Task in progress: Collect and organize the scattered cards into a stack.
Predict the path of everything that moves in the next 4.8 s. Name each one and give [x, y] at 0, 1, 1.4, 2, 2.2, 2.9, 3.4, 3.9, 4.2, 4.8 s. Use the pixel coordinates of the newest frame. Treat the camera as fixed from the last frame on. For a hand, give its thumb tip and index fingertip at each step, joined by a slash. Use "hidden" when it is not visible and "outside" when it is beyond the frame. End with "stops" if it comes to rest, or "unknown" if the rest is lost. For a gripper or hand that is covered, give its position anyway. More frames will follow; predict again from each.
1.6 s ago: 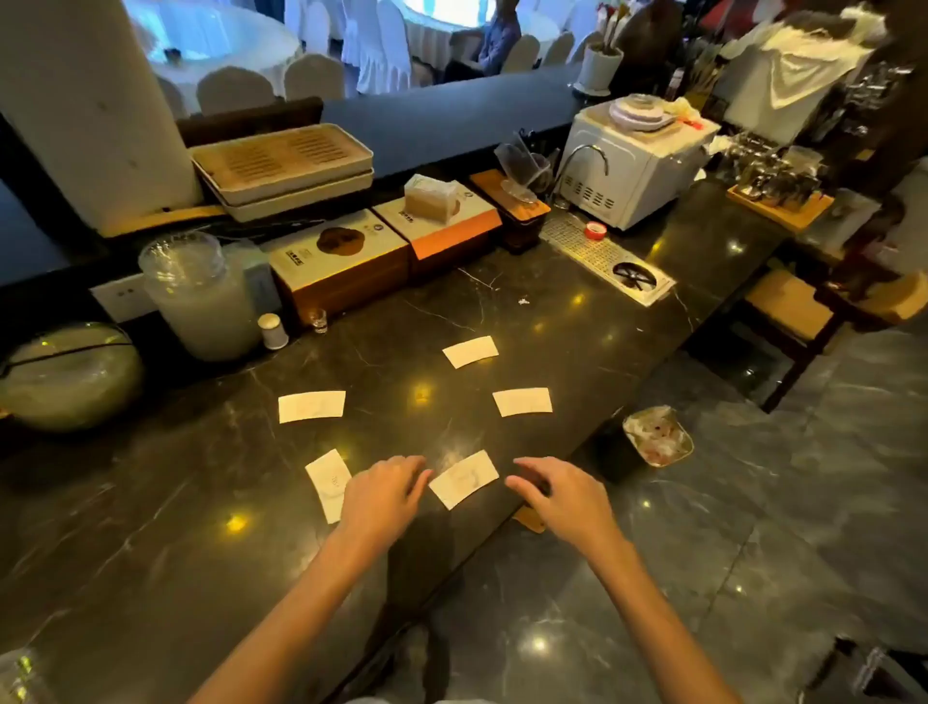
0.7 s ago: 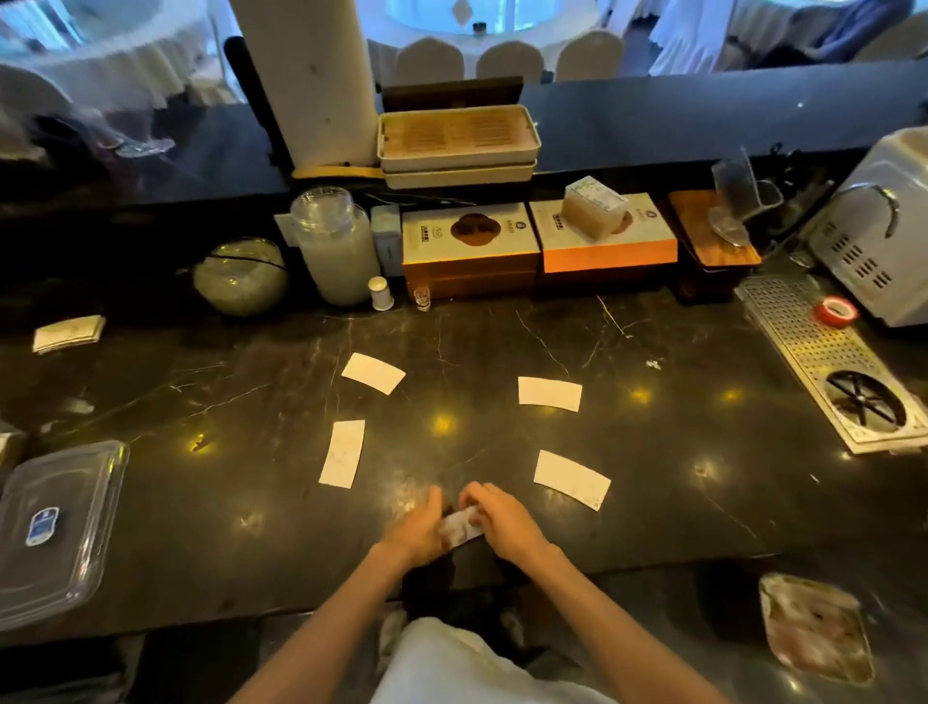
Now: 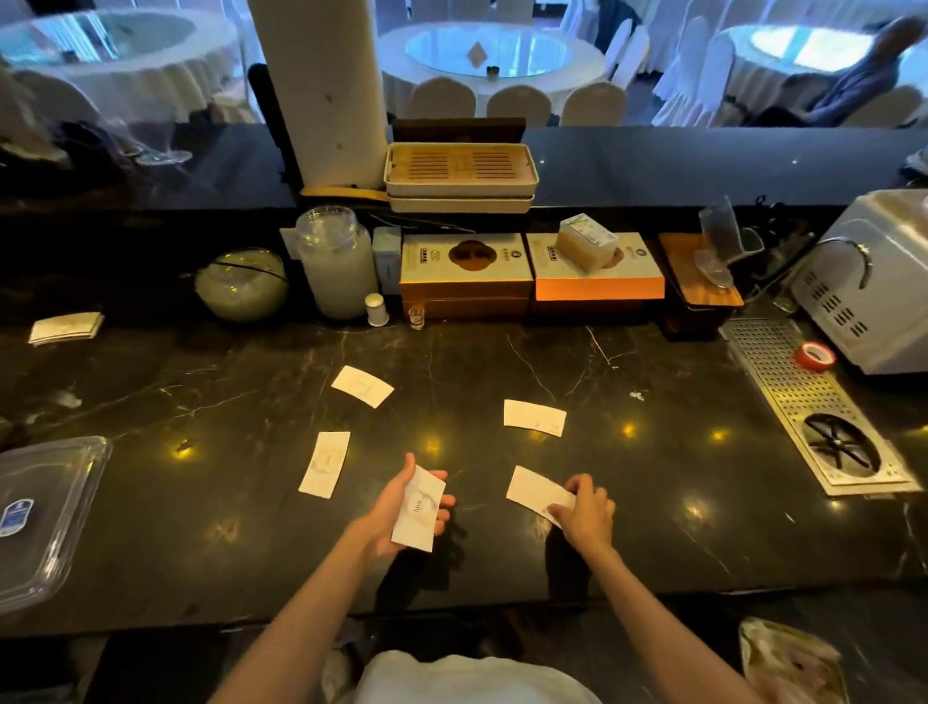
white paper card: [541, 495] [193, 476] [208, 454] hidden hidden hidden hidden hidden hidden hidden
white paper card: [325, 463] [324, 465] [259, 420] [227, 420] [227, 437] hidden hidden hidden hidden hidden
white paper card: [362, 386] [362, 386] [362, 386] [362, 386] [351, 379] [342, 392] [386, 410] [363, 448] [344, 462] hidden
white paper card: [534, 417] [534, 417] [534, 417] [534, 417] [534, 417] [534, 417] [534, 417] [531, 414] [531, 403] [145, 516]
left hand: [419, 455]/[448, 482] [201, 446]/[203, 442] [202, 394]/[239, 436] [220, 361]/[243, 382] [218, 382]/[240, 391] [336, 341]/[386, 382] [388, 358]/[410, 376] [349, 395]/[373, 414] [332, 410]/[360, 424] [90, 460]/[171, 486]
right hand: [554, 505]/[566, 490] [301, 454]/[342, 439] [239, 401]/[240, 397] [263, 337]/[261, 335] [349, 387]/[373, 374] [356, 375]/[347, 354] [483, 337]/[483, 333] [537, 428]/[556, 405] [526, 417]/[551, 424] [159, 489]/[120, 464]

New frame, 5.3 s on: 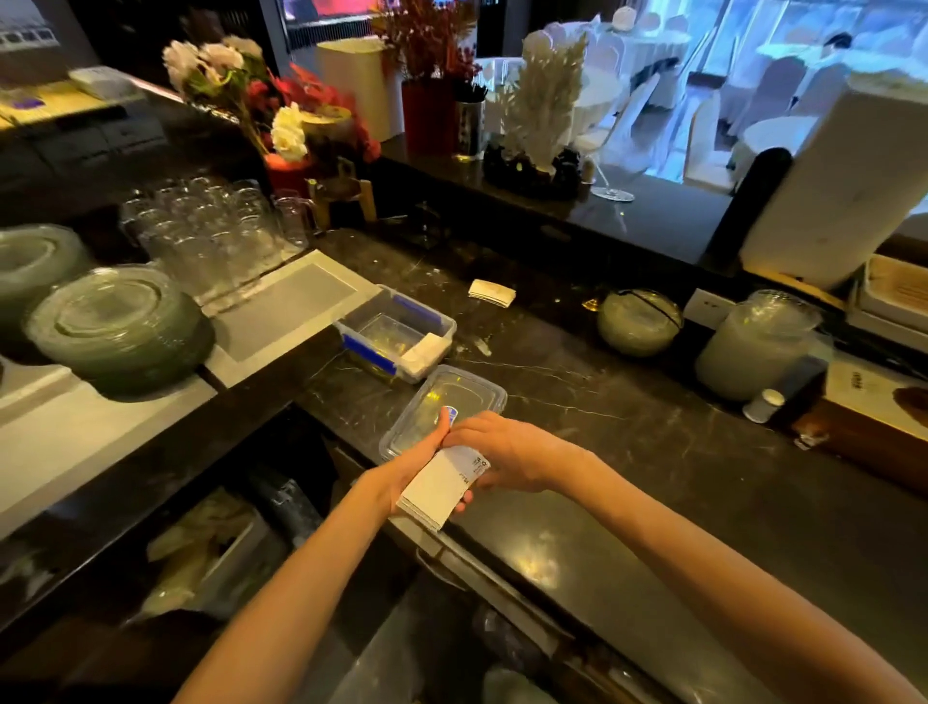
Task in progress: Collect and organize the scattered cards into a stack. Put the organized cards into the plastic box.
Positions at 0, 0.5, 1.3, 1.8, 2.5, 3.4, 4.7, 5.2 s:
white paper card: [442, 485] [398, 418] [440, 299] [434, 285] [439, 298] [494, 296] [497, 287] [501, 282]
small stack of white cards: [492, 293] [492, 293] [492, 293] [492, 293] [492, 293] [492, 294] [498, 280] [502, 276]
left hand: [456, 412]/[482, 472] [413, 345]/[433, 392] [423, 277]/[426, 273] [414, 269]/[423, 264] [416, 279]/[427, 278] [482, 277]/[475, 280] [481, 278]/[491, 262] [483, 272]/[494, 252]
right hand: [472, 485]/[439, 441] [416, 413]/[394, 375] [450, 293]/[471, 278] [444, 278]/[446, 270] [439, 294]/[444, 290] [499, 285]/[510, 288] [499, 290]/[515, 269] [499, 285]/[520, 267]

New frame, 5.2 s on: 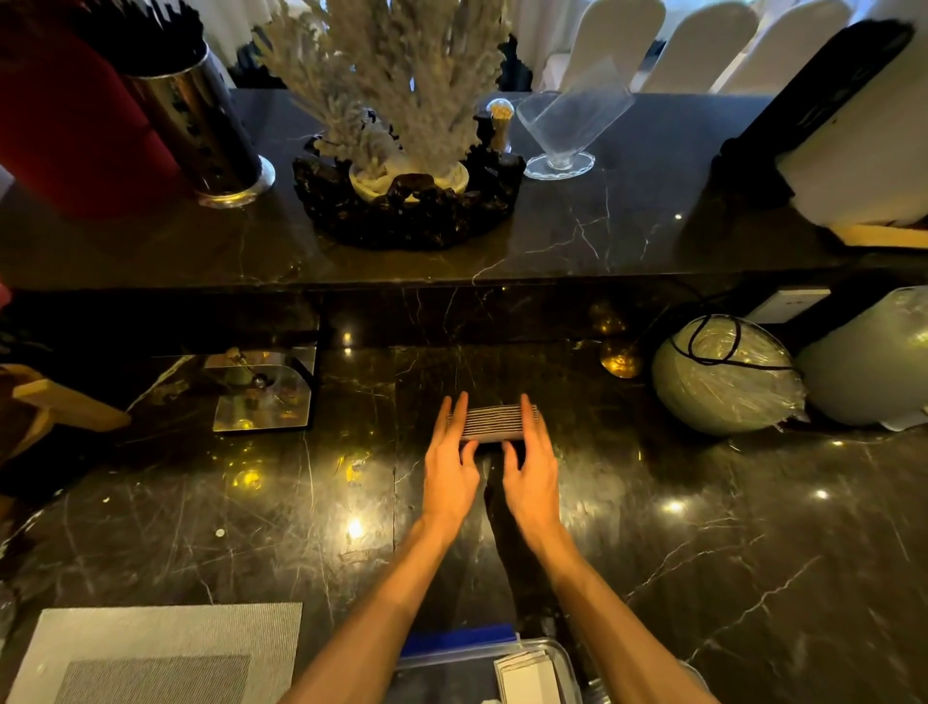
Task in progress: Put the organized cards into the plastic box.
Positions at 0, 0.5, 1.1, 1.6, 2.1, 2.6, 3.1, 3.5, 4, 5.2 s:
white paper card: [493, 424] [492, 426] [512, 498] outside outside outside outside outside outside outside
left hand: [469, 442]/[460, 394] [465, 446]/[460, 398] [499, 532]/[482, 494] outside outside outside outside outside outside outside
right hand: [507, 444]/[526, 396] [495, 449]/[525, 400] [543, 488]/[567, 443] outside outside outside outside outside outside outside

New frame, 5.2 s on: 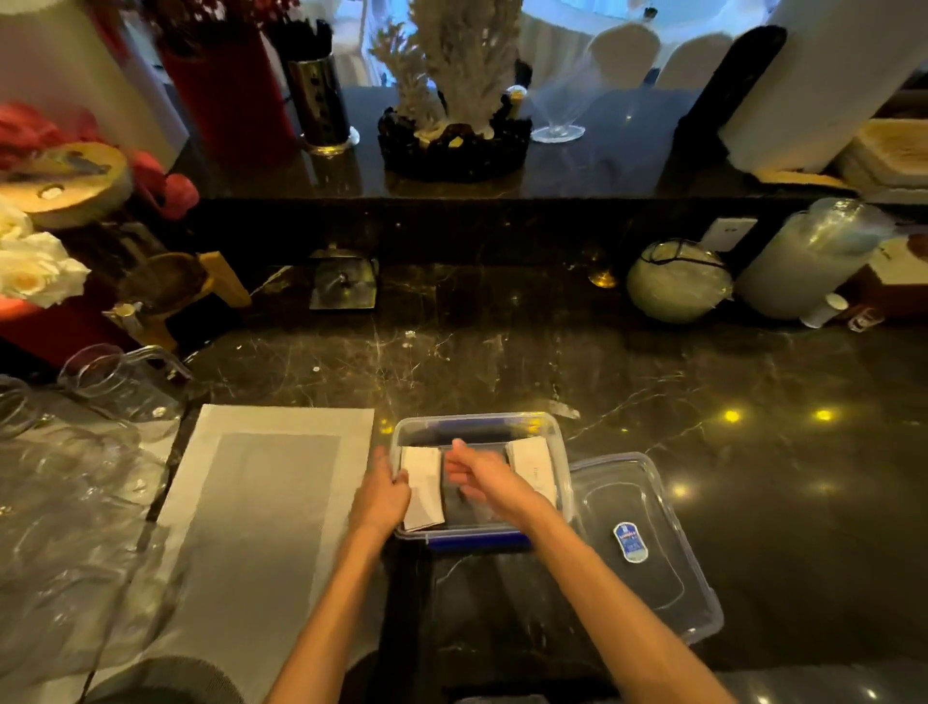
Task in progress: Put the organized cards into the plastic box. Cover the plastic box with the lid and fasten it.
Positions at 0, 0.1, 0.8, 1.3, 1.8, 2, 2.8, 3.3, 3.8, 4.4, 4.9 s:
white paper card: [422, 486] [422, 486] [422, 486] [422, 486] [422, 486] [422, 486] [422, 486] [531, 528] [555, 549] [582, 560] [627, 570]
clear plastic box with blue latches: [480, 479] [480, 479] [480, 479] [480, 479] [480, 479] [480, 479] [480, 479] [589, 526] [597, 538] [598, 546] [602, 545]
clear plastic lid with blue label: [632, 544] [632, 544] [632, 553] [627, 554] [681, 465] [605, 408] [485, 472] [585, 514] [591, 528] [589, 535] [590, 535]
left hand: [405, 472]/[386, 443] [415, 453]/[384, 419] [624, 468]/[614, 460] [623, 482]/[609, 464] [639, 396]/[624, 380] [540, 368]/[523, 355] [411, 472]/[396, 464] [510, 506]/[497, 493] [515, 525]/[498, 507] [515, 529]/[500, 509] [520, 530]/[492, 490]
right hand: [451, 443]/[437, 460] [509, 434]/[487, 451] [733, 612]/[728, 632] [699, 638]/[706, 660] [756, 523]/[764, 519] [692, 442]/[702, 423] [562, 467]/[567, 433] [672, 515]/[676, 479] [682, 525]/[685, 492] [683, 543]/[677, 526] [640, 549]/[647, 494]

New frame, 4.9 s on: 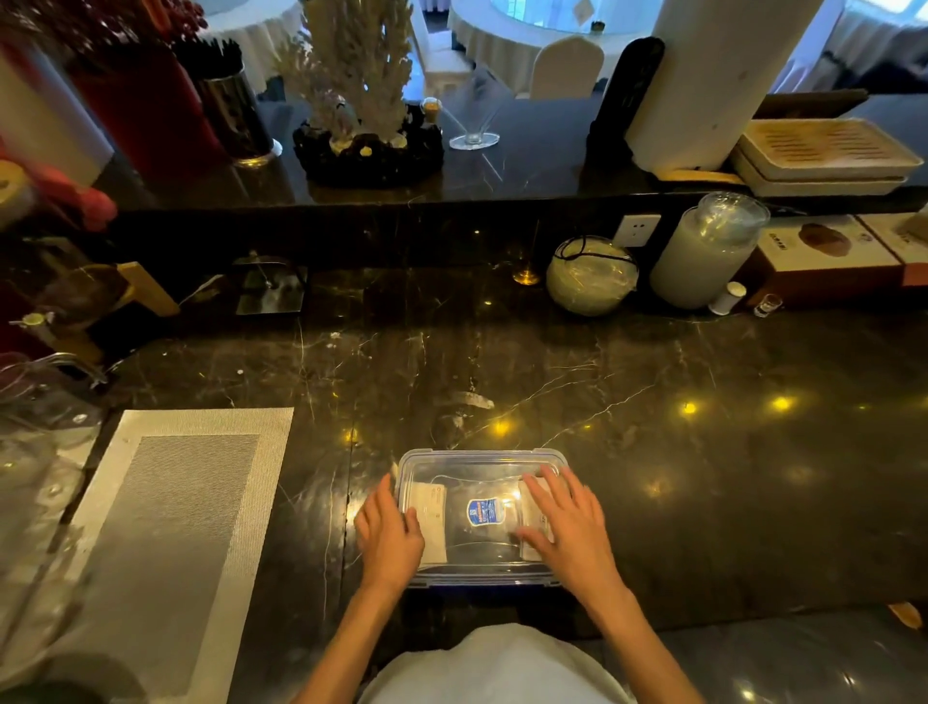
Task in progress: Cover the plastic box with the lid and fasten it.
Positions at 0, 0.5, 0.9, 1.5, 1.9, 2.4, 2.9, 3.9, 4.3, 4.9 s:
white paper card: [426, 524] [426, 524] [426, 524] [426, 524] [426, 524] [426, 524] [426, 524] [426, 524] [418, 521] [416, 499]
left hand: [412, 511]/[389, 475] [484, 467]/[478, 447] [482, 463]/[492, 437] [482, 462]/[492, 435] [453, 603]/[461, 551] [443, 597]/[460, 546] [443, 590]/[459, 550] [392, 527]/[410, 509] [394, 530]/[389, 505] [456, 571]/[439, 515]
right hand: [517, 522]/[529, 470] [511, 530]/[521, 475] [512, 530]/[522, 475] [512, 529]/[522, 476] [538, 595]/[538, 562] [518, 607]/[533, 556] [532, 590]/[532, 557] [602, 510]/[568, 498] [582, 501]/[553, 487] [507, 571]/[519, 504]

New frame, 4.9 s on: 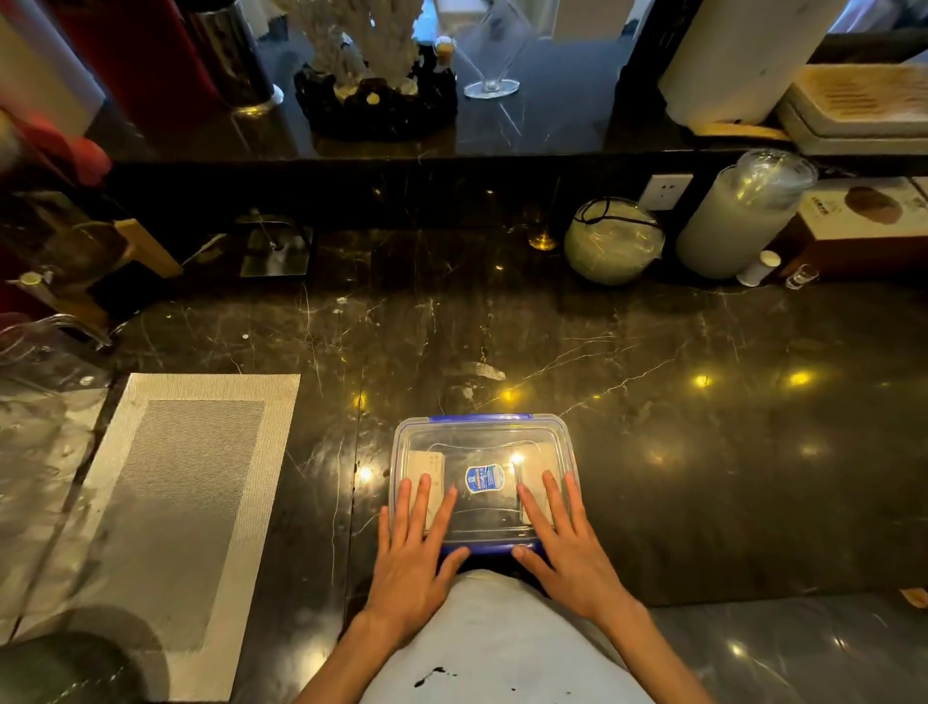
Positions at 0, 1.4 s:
white paper card: [423, 480] [388, 186]
clear plastic box with blue latches: [484, 486] [440, 279]
clear plastic lid with blue label: [484, 480] [440, 273]
left hand: [464, 545]/[447, 488] [424, 312]/[412, 280]
right hand: [515, 546]/[529, 480] [463, 312]/[473, 274]

